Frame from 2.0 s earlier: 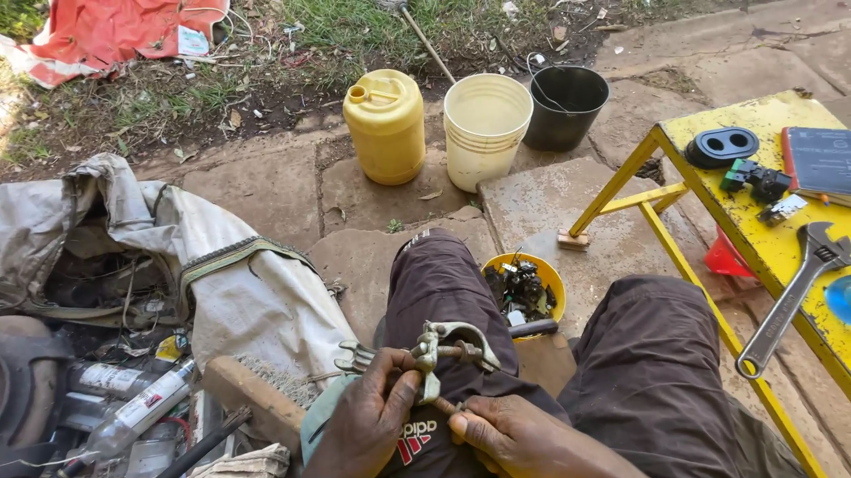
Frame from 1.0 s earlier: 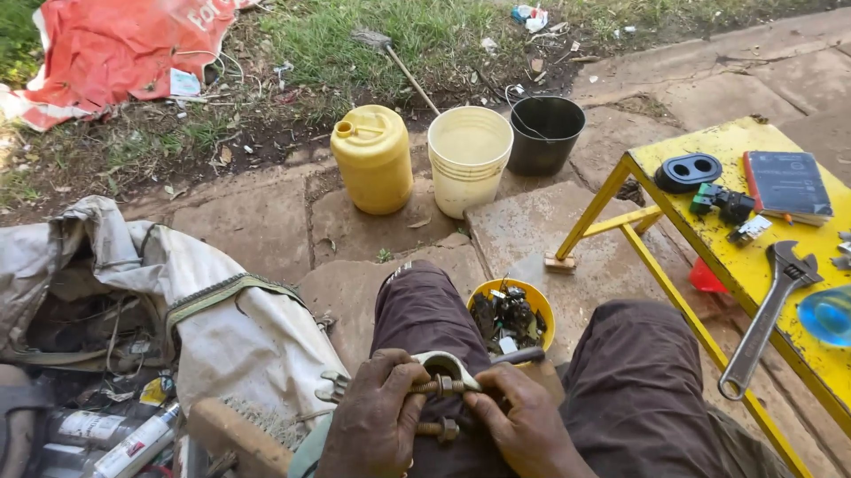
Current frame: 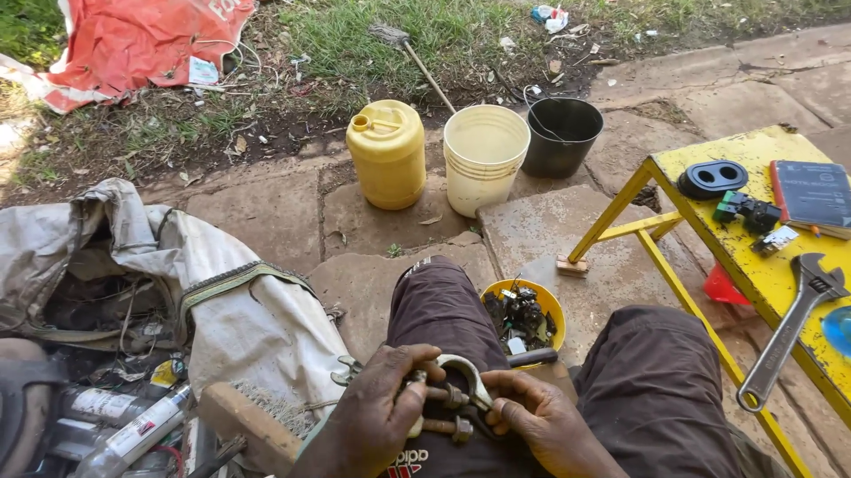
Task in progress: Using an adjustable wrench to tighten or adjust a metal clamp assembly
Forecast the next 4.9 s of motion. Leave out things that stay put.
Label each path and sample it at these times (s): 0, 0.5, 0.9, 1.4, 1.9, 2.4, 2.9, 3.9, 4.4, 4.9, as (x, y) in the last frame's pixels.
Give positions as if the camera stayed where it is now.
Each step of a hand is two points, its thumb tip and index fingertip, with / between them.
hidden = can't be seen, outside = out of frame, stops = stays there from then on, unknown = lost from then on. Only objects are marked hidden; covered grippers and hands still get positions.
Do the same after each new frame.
metal scaffold clamp with bolts: (441, 392) (439, 391) (440, 390) (424, 393) (408, 396) (409, 389) (413, 383) (415, 409) (435, 422) (431, 412)
left hand: (420, 385)/(437, 353) (426, 410)/(442, 380) (432, 405)/(438, 391) (423, 435)/(426, 426) (396, 381)/(389, 373) (402, 364)/(390, 359) (411, 367)/(402, 361) (414, 393)/(414, 375) (435, 401)/(432, 390) (450, 432)/(408, 334)
right hand: (492, 402)/(478, 382) (485, 401)/(472, 392) (473, 402)/(467, 380) (488, 384)/(486, 369) (455, 420)/(446, 410) (428, 453)/(437, 406) (446, 427)/(439, 396) (456, 447)/(457, 426) (459, 434)/(439, 414) (483, 427)/(459, 418)

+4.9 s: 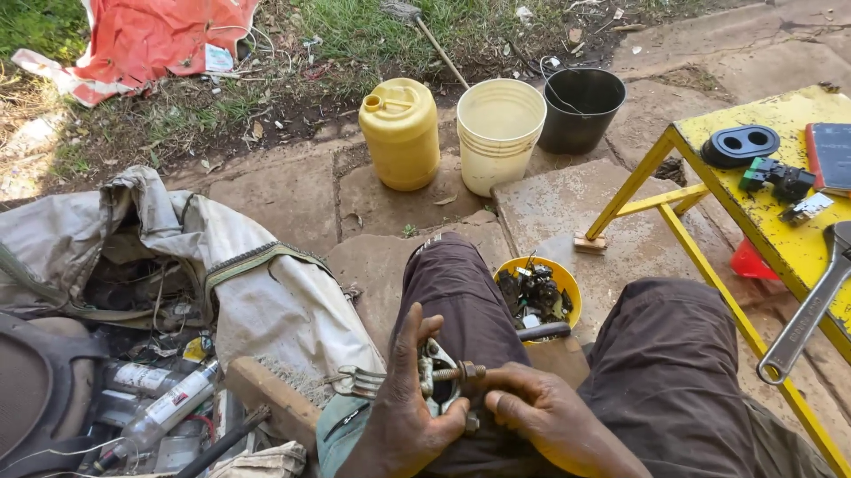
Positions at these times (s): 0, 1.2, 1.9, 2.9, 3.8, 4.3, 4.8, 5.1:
metal scaffold clamp with bolts: (439, 380) (443, 390) (421, 386) (448, 377) (442, 381) (432, 372) (452, 376) (459, 375)
adjustable wrench: (811, 304) (811, 304) (811, 304) (811, 304) (811, 304) (811, 304) outside (818, 324)
left hand: (457, 398)/(414, 304) (442, 336)/(461, 334) (305, 348)/(369, 324) (477, 414)/(459, 347) (426, 379)/(432, 360) (425, 378)/(429, 355) (441, 370)/(445, 352) (451, 365)/(453, 350)
right hand: (490, 395)/(467, 386) (484, 374)/(474, 359) (454, 379)/(444, 355) (465, 383)/(471, 358) (787, 362)/(789, 353) (820, 338)/(825, 350) (799, 343)/(809, 346) (801, 434)/(795, 415)

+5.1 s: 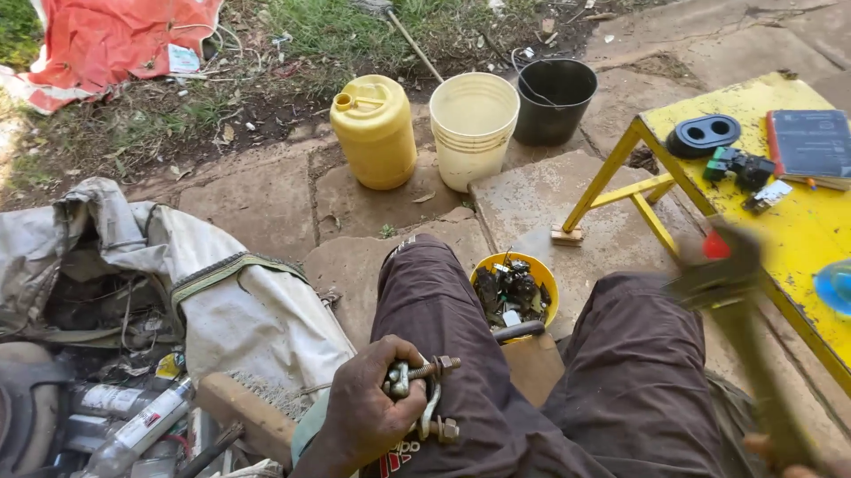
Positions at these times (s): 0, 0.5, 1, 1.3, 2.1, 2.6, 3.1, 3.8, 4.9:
metal scaffold clamp with bolts: (423, 392) (429, 397) (430, 393) (416, 368) (413, 371) (419, 384) (393, 374) (384, 386) (434, 424)
adjustable wrench: (747, 352) (553, 464) outside (445, 412) (471, 400) (458, 416) (406, 370) (421, 378) (476, 437)
left hand: (415, 382)/(416, 366) (430, 392)/(430, 369) (433, 384)/(432, 368) (411, 349)/(408, 338) (415, 355)/(417, 339) (423, 372)/(420, 355) (392, 358)/(376, 346) (391, 371)/(384, 350) (456, 449)/(443, 403)
right hand: (765, 428)/(759, 409) (686, 444)/(650, 421) (631, 399)/(647, 431) (601, 465)/(574, 395) (635, 472)/(598, 410) (495, 414)/(483, 408) (460, 403)/(438, 352) (467, 391)/(452, 333) (494, 380)/(492, 353)

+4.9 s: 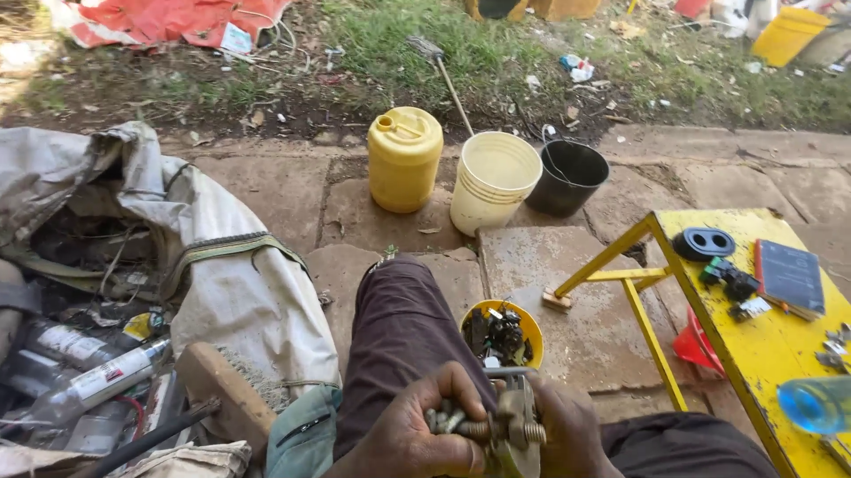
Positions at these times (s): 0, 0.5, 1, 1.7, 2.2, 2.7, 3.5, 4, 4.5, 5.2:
metal scaffold clamp with bolts: (463, 432) (473, 456) (519, 426) (529, 460) (517, 447) (518, 442) (514, 445) (516, 446) stops
adjustable wrench: (519, 445) (630, 326) outside outside stops
left hand: (480, 458)/(474, 414) (481, 468)/(484, 437) (512, 413)/(512, 397) (533, 454)/(541, 441) (514, 430)/(524, 417) (516, 426)/(524, 415) (511, 429)/(521, 417) (511, 430)/(523, 416) (515, 435)/(524, 420) (520, 441)/(549, 385)
right hand: (507, 409)/(510, 384) (586, 329)/(587, 324) outside (565, 429)/outside (581, 440)/(556, 427) (573, 424)/(546, 422) (558, 438)/(548, 421) (558, 433)/(558, 466) (548, 449)/(551, 425) (549, 461)/(556, 430)

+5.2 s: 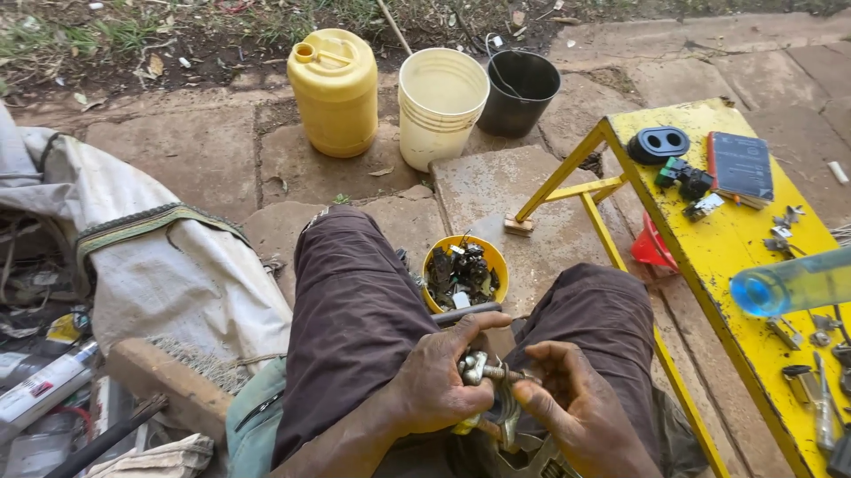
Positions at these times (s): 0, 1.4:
left hand: (486, 381)/(512, 319) (482, 381)/(496, 365)
right hand: (520, 390)/(525, 358) (517, 382)/(518, 376)

